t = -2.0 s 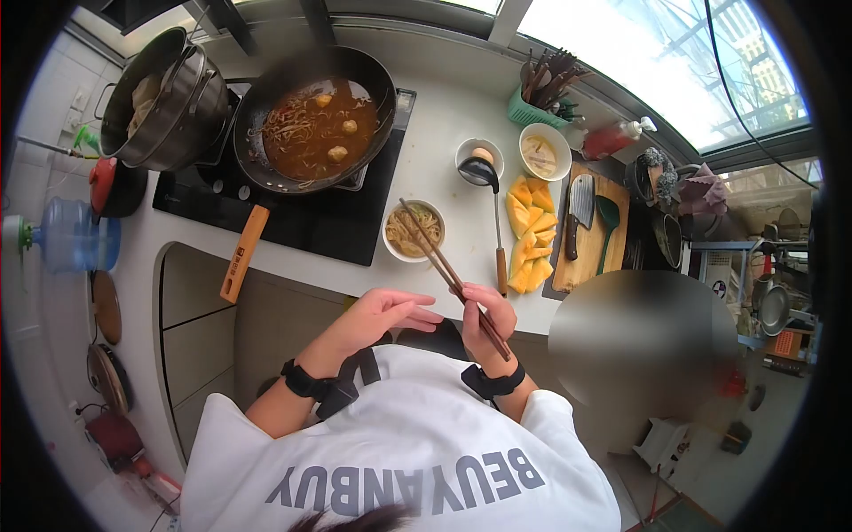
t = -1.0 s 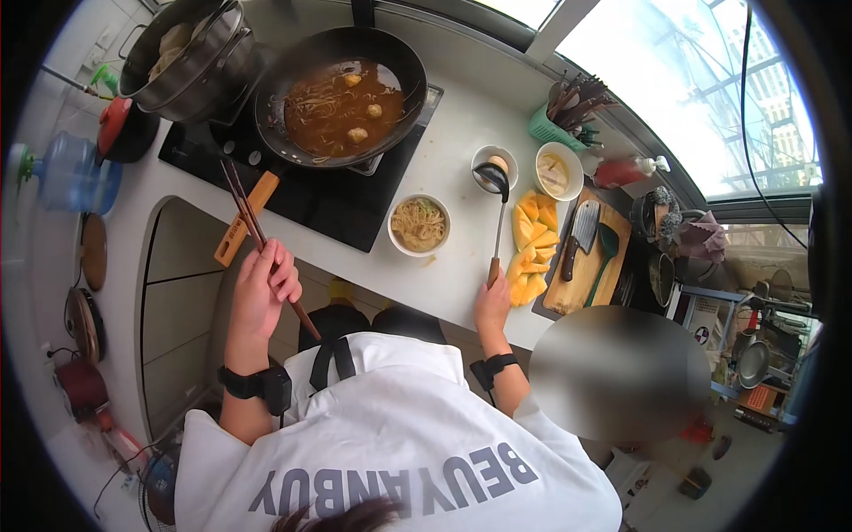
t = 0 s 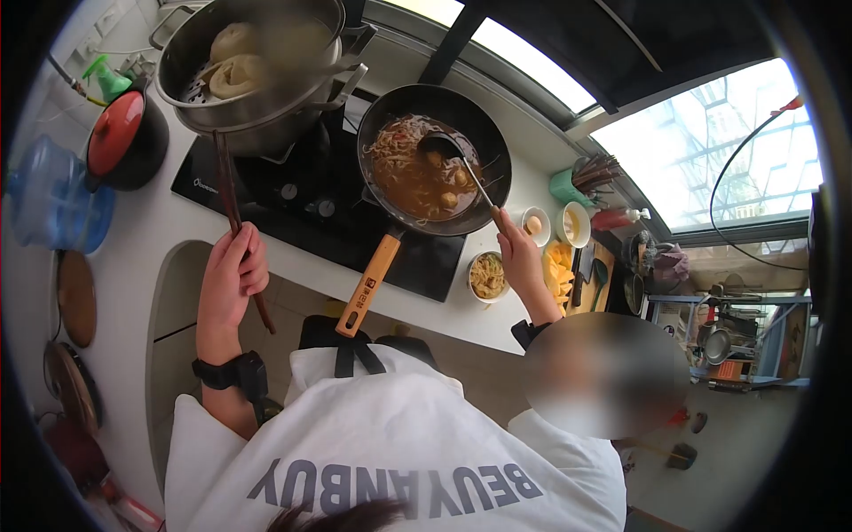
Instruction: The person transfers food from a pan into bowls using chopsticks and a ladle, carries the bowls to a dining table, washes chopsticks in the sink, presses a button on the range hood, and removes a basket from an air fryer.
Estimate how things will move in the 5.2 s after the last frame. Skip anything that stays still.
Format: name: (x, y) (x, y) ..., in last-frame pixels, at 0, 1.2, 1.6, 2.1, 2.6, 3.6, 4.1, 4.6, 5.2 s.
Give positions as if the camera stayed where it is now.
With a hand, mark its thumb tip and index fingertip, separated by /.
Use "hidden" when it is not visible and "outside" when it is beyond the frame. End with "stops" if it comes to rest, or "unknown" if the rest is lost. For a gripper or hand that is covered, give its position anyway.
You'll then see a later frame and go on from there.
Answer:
pair of brown wooden chopsticks: (238, 235) (251, 227) (261, 227) (323, 224) (513, 344) (555, 498) stops
black ladle with wooden handle: (477, 182) (463, 236) (494, 242) (510, 254) (597, 374) outside outside outside outside
yellow fish ball: hidden (424, 197) (463, 192) (475, 201) (592, 312) outside (456, 531) (459, 525) (466, 525)
left hand: (248, 226)/(249, 251) (262, 221)/(258, 243) (272, 220)/(267, 243) (336, 217)/(322, 244) (515, 354)/(493, 370) (554, 498)/(548, 502) stops
right hand: (502, 237)/(504, 210) (501, 296)/(498, 276) (529, 302)/(520, 284) (549, 305)/(533, 291) (599, 420)/(592, 402) outside outside outside outside

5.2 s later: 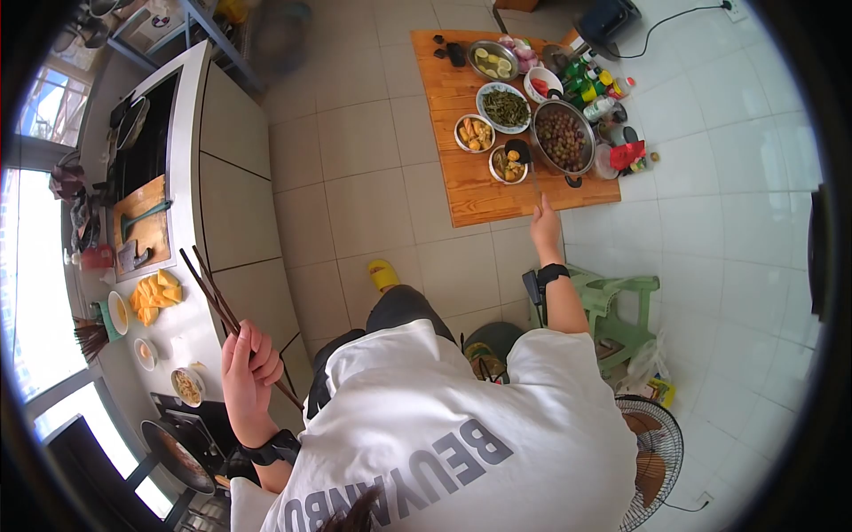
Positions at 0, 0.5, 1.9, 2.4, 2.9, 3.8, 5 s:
pair of brown wooden chopsticks: (238, 330) hidden outside outside outside stops
black ladle with wooden handle: (531, 182) (533, 182) (132, 437) (169, 466) (180, 479) (177, 475) (156, 462)
right hand: (536, 207)/(544, 193) (538, 211)/(545, 195) (142, 420)/(131, 417) (175, 454)/(169, 457) (173, 473)/(170, 470) (184, 466)/(180, 472) (133, 456)/(139, 453)

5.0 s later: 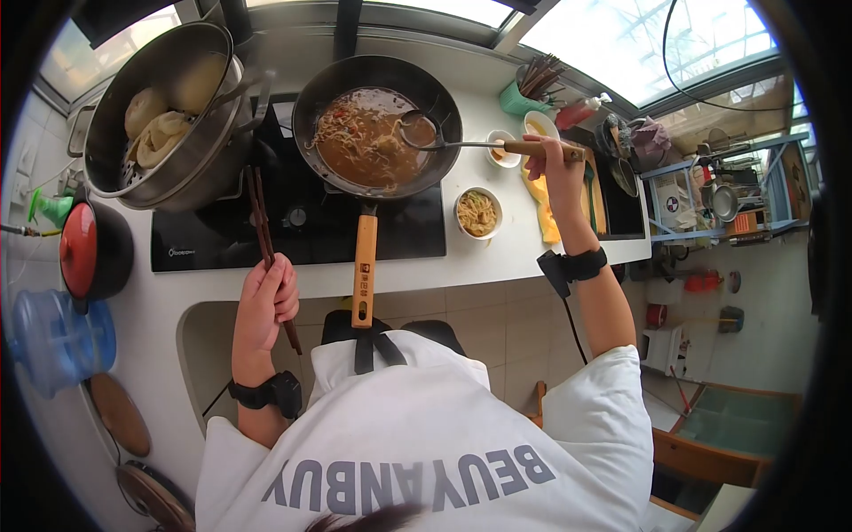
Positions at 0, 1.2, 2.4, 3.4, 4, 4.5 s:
pair of brown wooden chopsticks: (269, 262) (315, 257) (278, 277) (272, 263) (286, 248) (302, 235)
black ladle with wooden handle: (485, 144) (529, 241) (445, 150) (435, 202) (534, 224) (524, 240)
pale round meatball: (384, 182) (384, 182) hidden (373, 180) (486, 181) (489, 208)
left hand: (281, 258)/(282, 282) (327, 254)/(322, 280) (289, 272)/(292, 297) (282, 259)/(284, 282) (297, 242)/(296, 267) (314, 231)/(312, 254)
right hand: (547, 139)/(526, 138) (545, 282)/(547, 267) (473, 203)/(466, 183) (487, 241)/(479, 224) (583, 261)/(573, 247) (536, 292)/(536, 275)

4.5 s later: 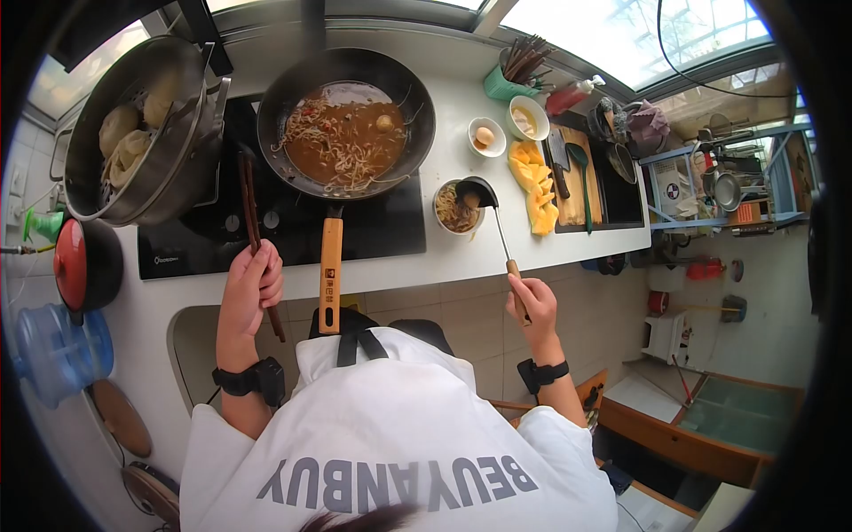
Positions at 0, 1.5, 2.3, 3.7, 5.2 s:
pair of brown wooden chopsticks: (256, 247) (221, 261) (229, 268) (267, 257) (242, 268)
black ladle with wooden handle: (502, 238) (414, 177) (379, 210) (510, 235) (442, 130)
pale round meatball: (470, 201) (455, 225) stops
pale round meatball: (383, 122) hidden (326, 184) (465, 213) (465, 213)
left hand: (267, 243)/(266, 266) (231, 254)/(234, 278) (239, 264)/(243, 287) (278, 251)/(278, 275) (252, 263)/(254, 287)
right hand: (516, 293)/(514, 276) (461, 224)/(453, 204) (429, 273)/(418, 254) (522, 290)/(525, 272) (508, 135)/(491, 131)

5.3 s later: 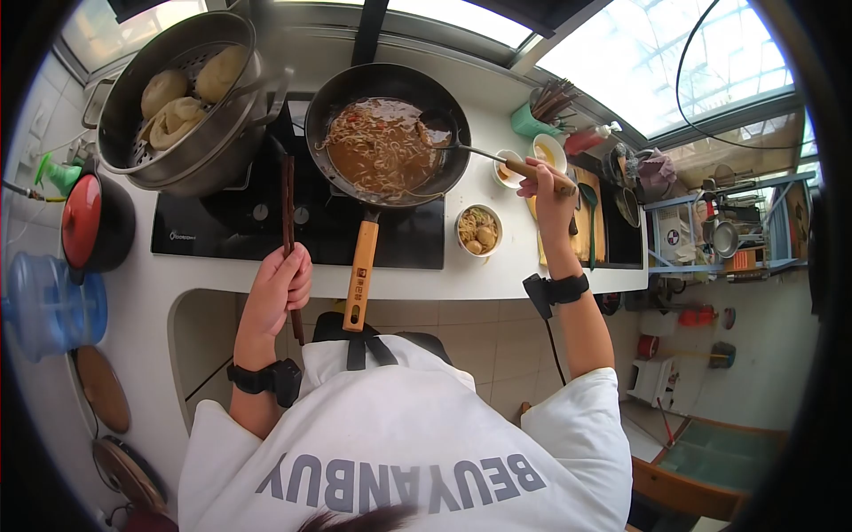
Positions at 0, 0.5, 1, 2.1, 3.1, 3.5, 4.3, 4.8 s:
pair of brown wooden chopsticks: (289, 250) hidden hidden (323, 241) (332, 254) (336, 260) (385, 274) (453, 293)
black ladle with wooden handle: (485, 154) (451, 155) (465, 157) (568, 240) (543, 254) (454, 177) (424, 183) (424, 183)
white bowl of noodles: (478, 230) (478, 230) (478, 230) (478, 230) (478, 230) (478, 230) (482, 229) (499, 242)
right hand: (539, 169)/(526, 163) (481, 213)/(469, 190) (501, 174)/(493, 166) (623, 273)/(610, 263) (566, 298)/(566, 284) (501, 212)/(490, 200) (471, 256)/(490, 197) (488, 266)/(511, 213)

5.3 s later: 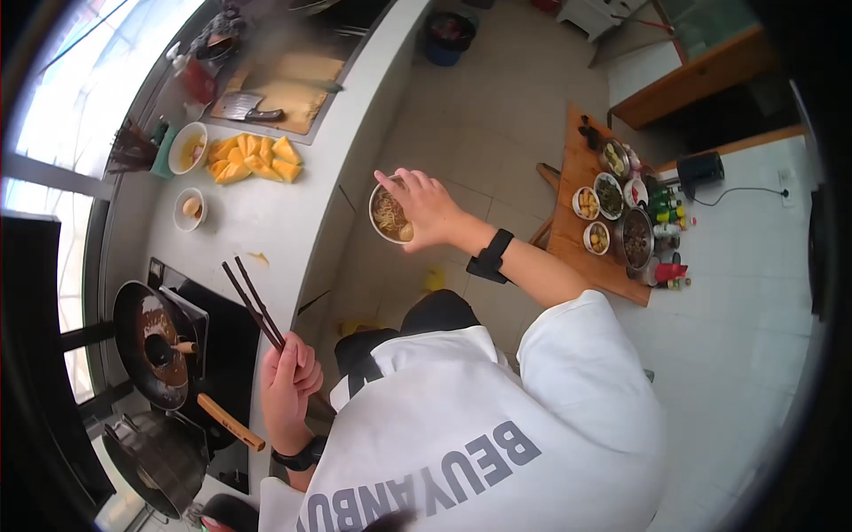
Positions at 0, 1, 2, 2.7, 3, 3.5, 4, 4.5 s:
pair of brown wooden chopsticks: (278, 340) (583, 163) (566, 185) (569, 150) (567, 145) (566, 152) (566, 144) (550, 142)
white bowl of noodles: (397, 210) (614, 267) stops
white bowl of soup with vegetables: (596, 238) (596, 238) (596, 238) (596, 238) (596, 238) (590, 236) (580, 206) (576, 209)
white bowl of sausages and yellow food pieces: (586, 203) (586, 203) (596, 199) (597, 165) (606, 163) stops
yellow fish ball: hidden (594, 240) (594, 240) (594, 240) (594, 240) (586, 224) (577, 208) (572, 210)
left hand: (297, 337)/(305, 360) (588, 170)/(584, 175) (571, 190)/(566, 194) (574, 154)/(569, 157) (572, 149)/(568, 151) (572, 155)/(569, 159) (573, 147)/(568, 152) (556, 146)/(552, 151)
right hand: (416, 242)/(390, 174) (602, 269)/(630, 260) (592, 213)/(614, 203) (584, 172)/(607, 173) (597, 192)/(622, 194) (593, 229)/(617, 221) (594, 203)/(619, 208) (606, 256)/(627, 273)

